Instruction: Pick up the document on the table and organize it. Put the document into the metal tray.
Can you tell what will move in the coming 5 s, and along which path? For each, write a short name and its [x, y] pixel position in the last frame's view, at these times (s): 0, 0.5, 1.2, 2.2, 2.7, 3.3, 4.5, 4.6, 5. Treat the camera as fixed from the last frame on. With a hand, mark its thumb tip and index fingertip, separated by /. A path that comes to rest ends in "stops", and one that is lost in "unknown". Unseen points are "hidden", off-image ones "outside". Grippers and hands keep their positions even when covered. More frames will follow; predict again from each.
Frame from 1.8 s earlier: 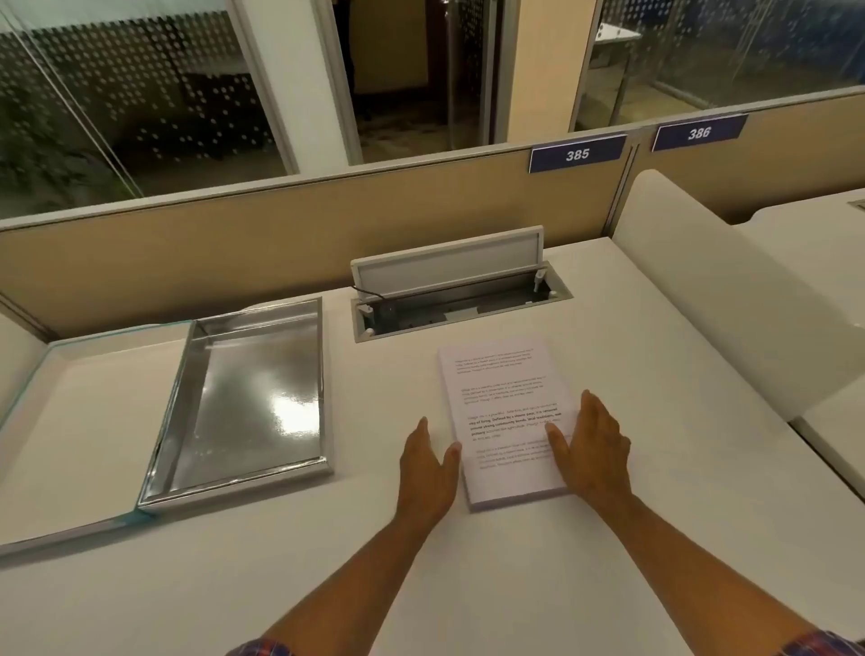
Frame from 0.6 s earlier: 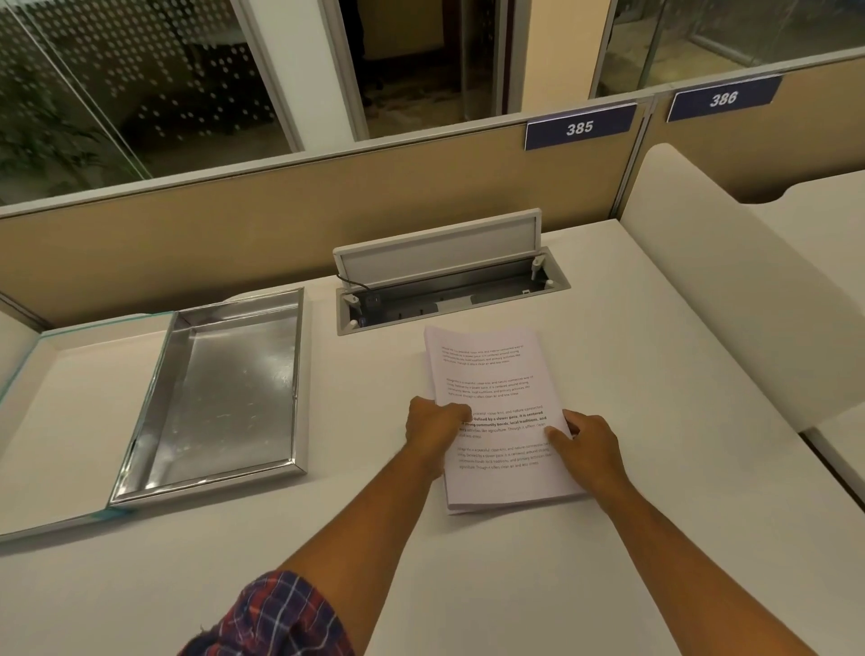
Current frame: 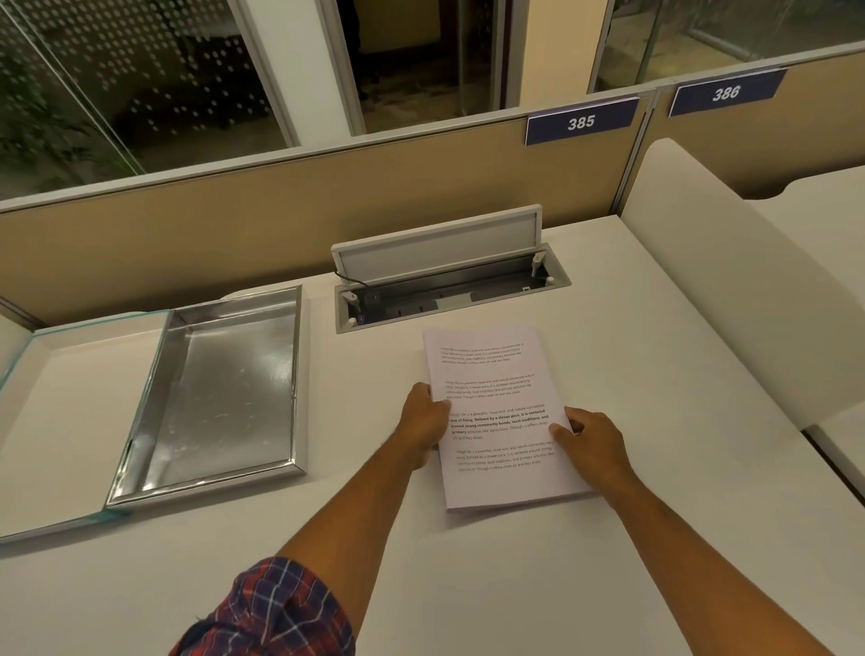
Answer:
stack of printed paper: [501, 417] [367, 431] [277, 482] [258, 493] [250, 502] [274, 492] [221, 382] [221, 380] [237, 378]
left hand: [443, 402]/[447, 395] [271, 443]/[273, 421] [197, 516]/[177, 487] [150, 493]/[156, 455] [135, 509]/[141, 463] [179, 516]/[167, 477] [148, 404]/[163, 400] [154, 398]/[168, 396] [176, 397]/[186, 392]
right hand: [554, 427]/[555, 435] [413, 411]/[408, 406] [343, 484]/[328, 470] [321, 468]/[308, 441] [297, 485]/[317, 431] [334, 492]/[332, 453] [253, 364]/[262, 374] [251, 359]/[261, 365] [268, 359]/[271, 369]

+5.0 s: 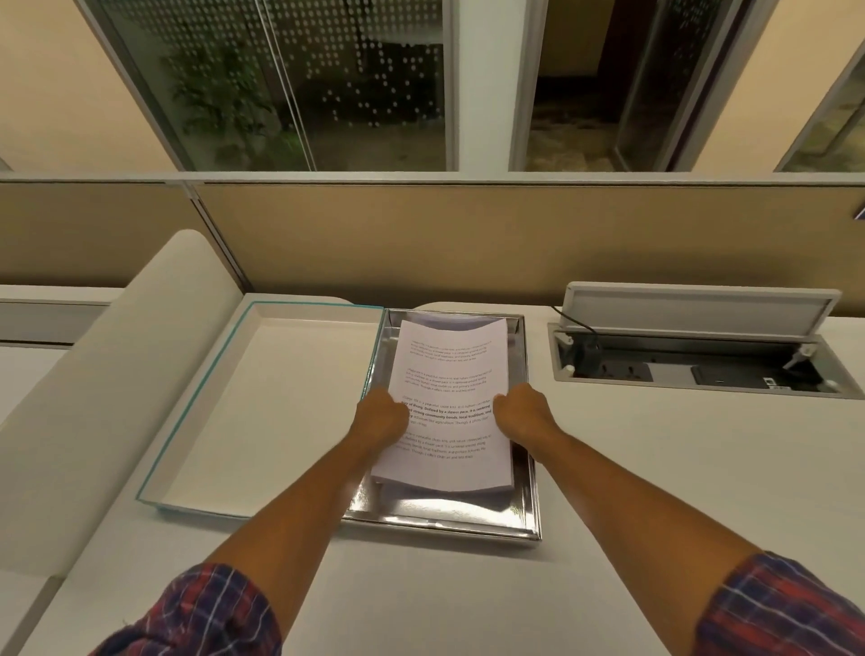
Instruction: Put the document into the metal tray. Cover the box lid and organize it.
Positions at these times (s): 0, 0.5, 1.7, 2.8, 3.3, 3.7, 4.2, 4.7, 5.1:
teal and white box lid: [270, 407] [270, 407] [270, 407] [259, 377] [381, 371] [430, 401] [437, 417] stops
left hand: [394, 409]/[396, 403] [397, 408]/[389, 404] [325, 513]/[293, 471] [252, 494]/[188, 449] [382, 486]/[355, 425] [435, 523]/[454, 450] [419, 584]/[455, 503] [422, 564]/[454, 499] [436, 468]/[416, 423]
right hand: [498, 395]/[499, 407] [457, 441]/[478, 409] [460, 498]/[477, 460] [446, 514]/[465, 476] [469, 488]/[486, 444] [544, 449]/[526, 448] [526, 477]/[526, 479] [517, 479]/[538, 468] [508, 460]/[540, 439]

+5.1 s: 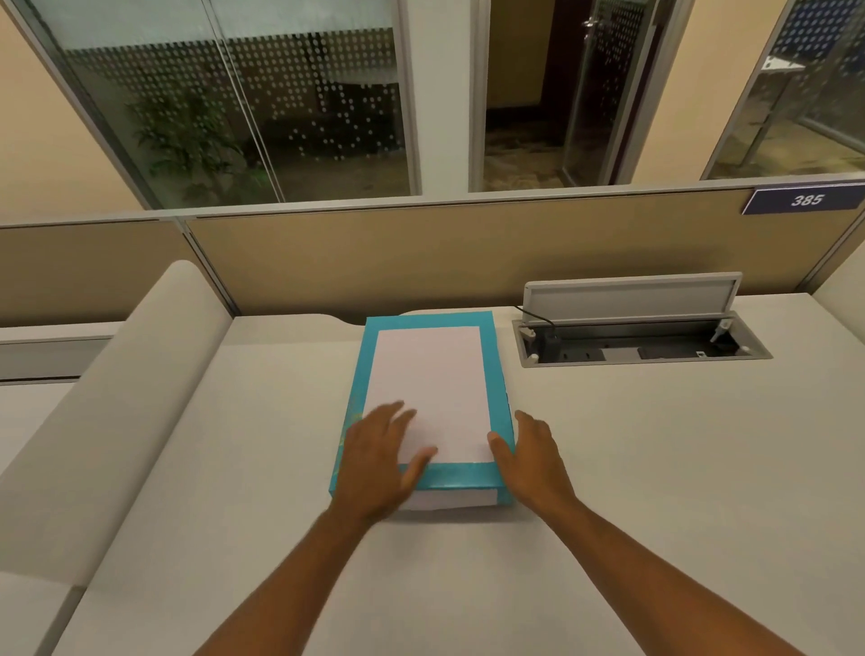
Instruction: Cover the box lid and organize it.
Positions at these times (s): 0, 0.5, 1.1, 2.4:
left hand: [426, 439]/[406, 407] [416, 372]/[396, 348] [417, 378]/[396, 354] [419, 420]/[393, 384]
right hand: [486, 430]/[512, 412] [453, 409]/[477, 377] [453, 419]/[477, 391] [465, 387]/[488, 359]

